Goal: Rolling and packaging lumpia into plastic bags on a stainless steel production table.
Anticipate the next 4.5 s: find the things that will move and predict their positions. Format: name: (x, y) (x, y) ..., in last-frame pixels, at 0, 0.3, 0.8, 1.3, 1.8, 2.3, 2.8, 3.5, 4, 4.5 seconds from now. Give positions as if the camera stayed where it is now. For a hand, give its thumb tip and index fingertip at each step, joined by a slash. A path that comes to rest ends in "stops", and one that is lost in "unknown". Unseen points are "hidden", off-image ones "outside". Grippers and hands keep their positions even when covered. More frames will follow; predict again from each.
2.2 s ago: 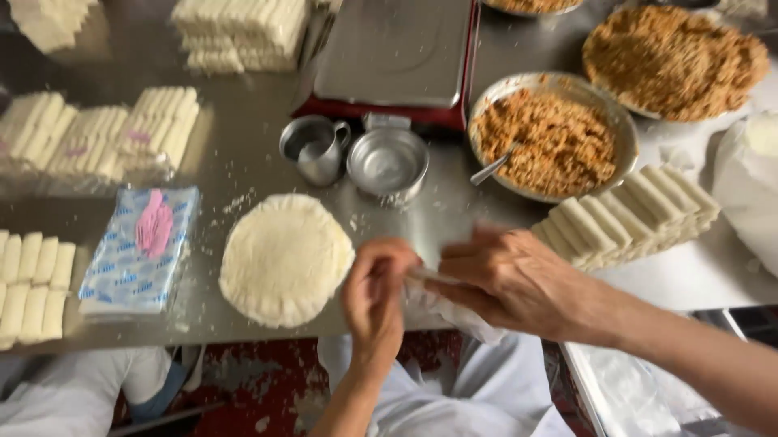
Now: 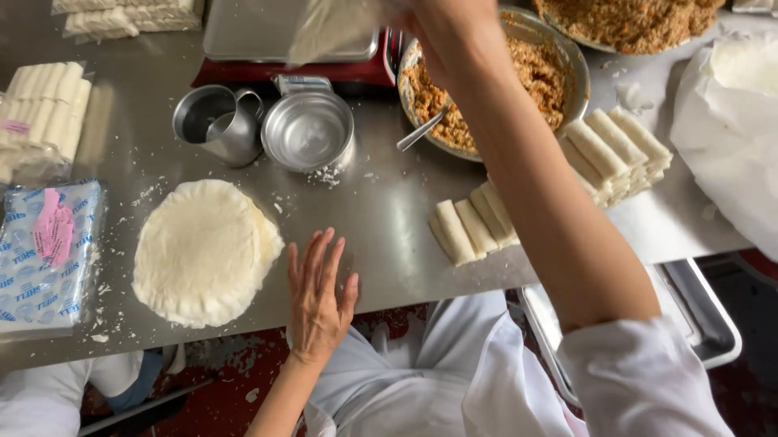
clear bag filled with lumpia: (338, 24) (343, 261) (344, 275) (344, 277) (344, 277) (344, 277) (344, 277) (344, 277) (347, 288) (347, 274)
small pink label: hidden hidden hidden hidden hidden (471, 341) (396, 366) (401, 363) (424, 278) (347, 270)
left hand: (352, 273)/(335, 241) (328, 321)/(308, 272) (403, 334)/(392, 289) (443, 374)/(451, 366) (477, 348)/(493, 343) (464, 346)/(473, 341) (387, 372)/(387, 369) (391, 363)/(391, 357) (414, 250)/(408, 263) (343, 256)/(352, 248)
right hand: (414, 3)/(434, 4) (401, 258)/(410, 274) (576, 303)/(571, 298) (564, 283)/(566, 281) (576, 295)/(579, 294) (472, 348)/(463, 349) (401, 373)/(393, 355) (401, 360)/(398, 358) (435, 289)/(441, 252) (355, 276)/(373, 200)

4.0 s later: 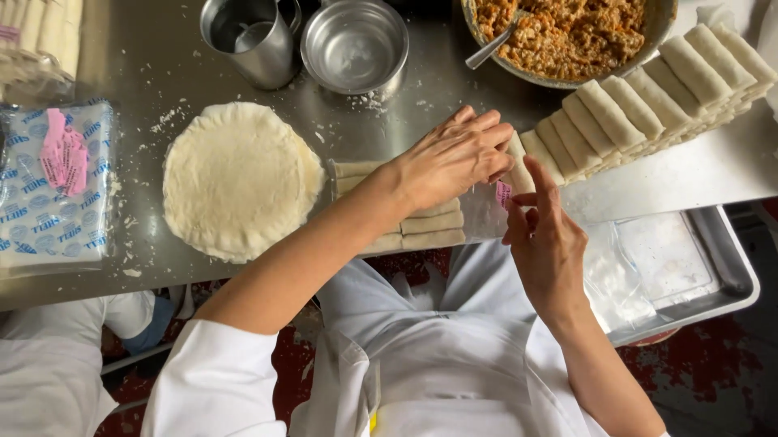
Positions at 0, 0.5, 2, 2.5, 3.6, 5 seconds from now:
clear bag filled with lumpia: (401, 212) (400, 196) (404, 192) (421, 186) (732, 273) (679, 244)
small pink label: (503, 193) (414, 186) (424, 187) hidden (733, 290) (665, 246)
left hand: (485, 167)/(480, 180) (417, 168)/(426, 159) (442, 247)/(419, 160) (474, 230)/(483, 175) (625, 311)/(636, 293) (578, 299)/(589, 298)
right hand: (516, 204)/(532, 160) (423, 193)/(451, 105) (485, 205)/(504, 152) (507, 201)/(526, 151) (740, 280)/(753, 265) (633, 332)/(629, 315)

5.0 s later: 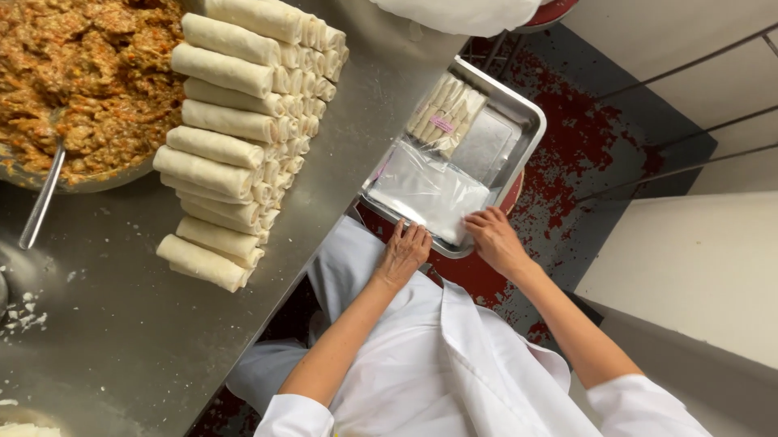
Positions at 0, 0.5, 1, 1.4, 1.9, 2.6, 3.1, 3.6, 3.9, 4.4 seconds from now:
empty clear plastic bag: (428, 194) (433, 197) (455, 237) (417, 302) outside outside outside outside outside outside
bunch of lumpia rolls: hidden hidden hidden hidden hidden hidden hidden (144, 321) (157, 310) (162, 315)
left hand: (421, 242)/(427, 235) (419, 249)/(425, 248) (476, 295)/(457, 212) (356, 347)/(364, 319) outside outside outside (37, 400)/outside (198, 310)/(142, 294) (177, 330)/(143, 321)
right hand: (473, 235)/(460, 225) (467, 234)/(466, 222) (481, 226)/(479, 233) (452, 244)/(438, 274) outside outside (121, 429)/(87, 405) (246, 327)/(220, 331) (162, 321)/(166, 304) (204, 298)/(191, 276)

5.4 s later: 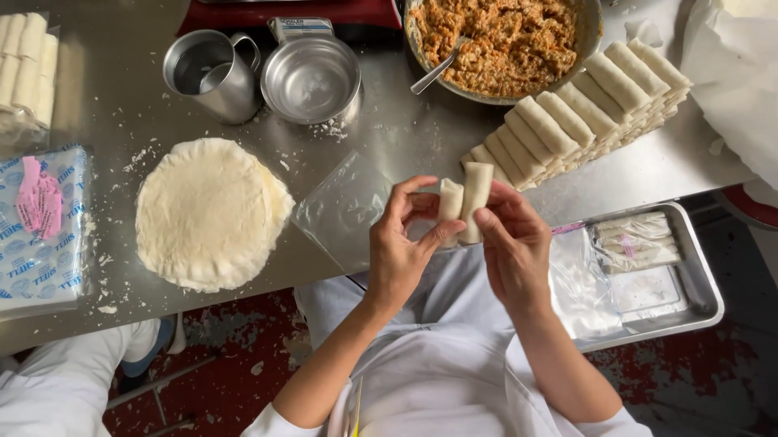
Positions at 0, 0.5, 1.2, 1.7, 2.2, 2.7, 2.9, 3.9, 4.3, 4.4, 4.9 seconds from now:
bunch of lumpia rolls: (463, 204) (439, 224) (455, 205) (470, 191) (441, 233) (436, 201) (455, 185) (425, 180) (498, 173) (488, 180) (445, 231)
single lumpia roll: hidden hidden hidden hidden hidden hidden hidden (367, 200) (449, 177) (445, 167) (445, 167)
left hand: (462, 221)/(438, 187) (444, 232)/(435, 220) (465, 193)/(461, 188) (480, 206)/(473, 153) (441, 229)/(435, 193) (440, 189)/(433, 162) (446, 178)/(438, 145) (370, 192)/(358, 164) (454, 164)/(448, 126) (473, 189)/(469, 149) (464, 251)/(449, 201)
right hand: (473, 211)/(478, 183) (451, 238)/(459, 206) (472, 183)/(485, 177) (493, 198)/(499, 173) (464, 231)/(460, 205) (475, 188)/(477, 170) (463, 198)/(475, 165) (429, 196)/(433, 167) (501, 183)/(510, 155) (490, 196)/(503, 166) (463, 244)/(459, 227)

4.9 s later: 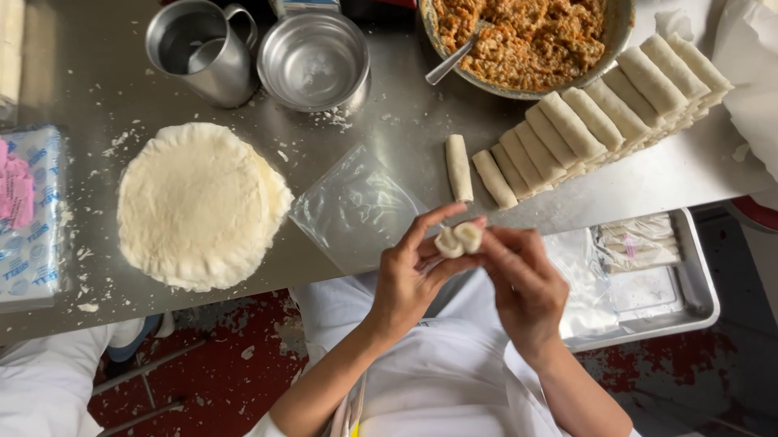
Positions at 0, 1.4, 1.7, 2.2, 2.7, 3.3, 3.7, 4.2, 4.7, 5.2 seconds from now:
bunch of lumpia rolls: (458, 240) (419, 236) (429, 245) (488, 213) (585, 123) (494, 199) (497, 225) (523, 216) (529, 200) (500, 229)
single lumpia roll: (494, 178) (498, 199) (469, 160) stops
left hand: (478, 263)/(463, 208) (435, 229)/(432, 193) (431, 229)/(438, 200) (503, 201)/(505, 172) (606, 149)/(596, 92) (494, 198)/(488, 148) (502, 239)/(452, 159) (559, 199)/(566, 181) (592, 218)/(588, 169) (538, 229)/(531, 183)
right hand: (476, 253)/(473, 237) (497, 208)/(506, 176) (480, 175)/(472, 153) (741, 69)/(737, 47) (633, 121)/(648, 101) (540, 227)/(554, 159) (507, 254)/(510, 205) (657, 82)/(676, 75) (555, 216)/(569, 183) (535, 247)/(531, 205)

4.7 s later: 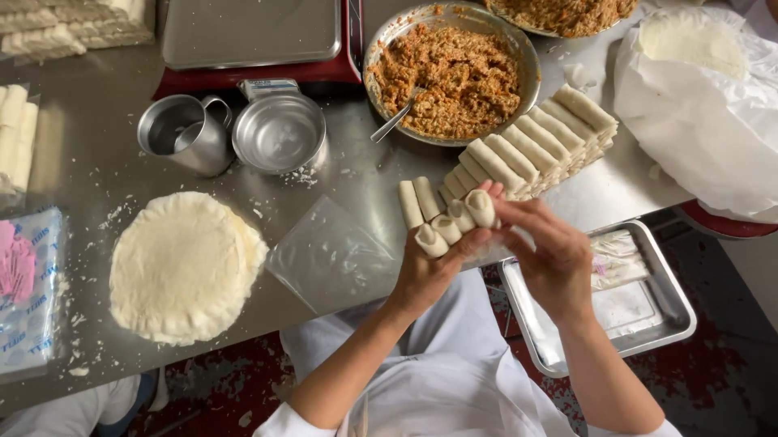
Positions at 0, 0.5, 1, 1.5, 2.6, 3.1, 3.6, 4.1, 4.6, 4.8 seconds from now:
bunch of lumpia rolls: (455, 223) (436, 250) (441, 284) (447, 232) (383, 289) (437, 331) (486, 314) (462, 311) (415, 319) (410, 311)
left hand: (502, 233)/(496, 194) (467, 247)/(463, 210) (459, 275)/(467, 261) (469, 246)/(458, 211) (374, 285)/(379, 240) (382, 340)/(379, 282) (366, 286)/(367, 261) (368, 296)/(370, 296) (356, 304)/(367, 300) (395, 322)/(381, 283)
right hand: (481, 235)/(484, 207) (465, 263)/(453, 227) (579, 113)/(589, 92) (509, 212)/(508, 192) (407, 318)/(411, 253) (450, 367)/(450, 298) (495, 349)/(507, 283) (463, 346)/(487, 280) (426, 350)/(432, 299) (414, 349)/(439, 288)

